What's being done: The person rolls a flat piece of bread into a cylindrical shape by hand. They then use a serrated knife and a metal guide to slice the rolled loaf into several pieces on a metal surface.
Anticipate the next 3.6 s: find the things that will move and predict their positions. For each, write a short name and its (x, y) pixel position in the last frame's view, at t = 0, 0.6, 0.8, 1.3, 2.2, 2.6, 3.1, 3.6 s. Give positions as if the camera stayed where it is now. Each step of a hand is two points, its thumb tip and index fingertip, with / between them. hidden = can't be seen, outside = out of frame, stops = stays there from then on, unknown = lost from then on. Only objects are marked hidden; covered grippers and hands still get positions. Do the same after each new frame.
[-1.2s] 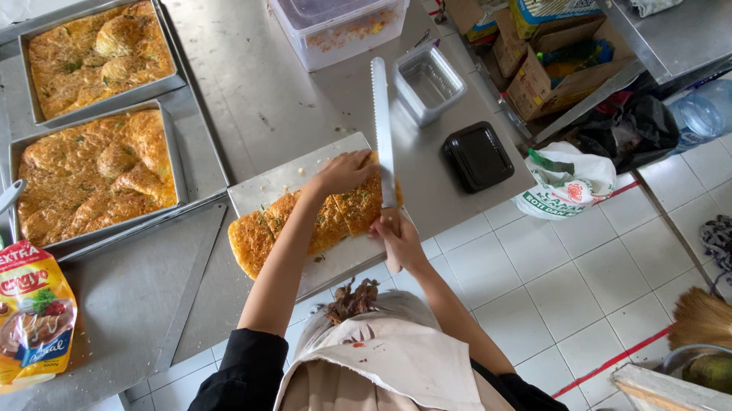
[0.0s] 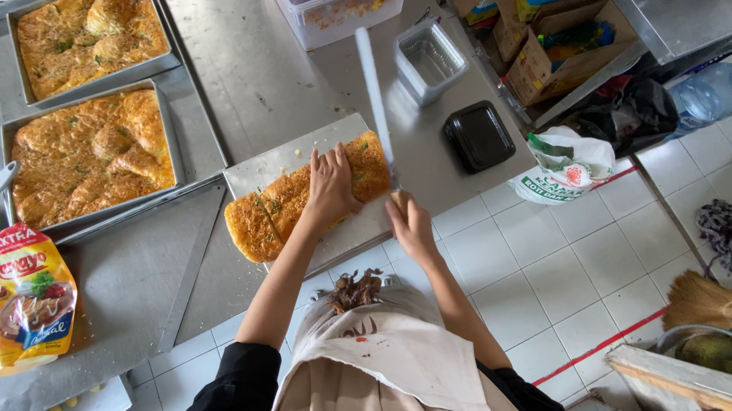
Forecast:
long serrated bread knife: (384, 135) (357, 154) (361, 162) (360, 176) (377, 198) (377, 195) (424, 171) (398, 153)
left hand: (362, 213)/(335, 142) (374, 204)/(336, 143) (371, 198)/(338, 142) (363, 191)/(338, 141) (363, 195)/(339, 148) (366, 200)/(341, 145) (302, 258)/(214, 215) (300, 282)/(212, 261)
right hand: (389, 203)/(386, 200) (374, 199)/(378, 185) (382, 210)/(384, 195) (374, 207)/(377, 195) (397, 237)/(401, 222) (400, 241)/(402, 229) (449, 204)/(453, 181) (425, 181)/(426, 161)

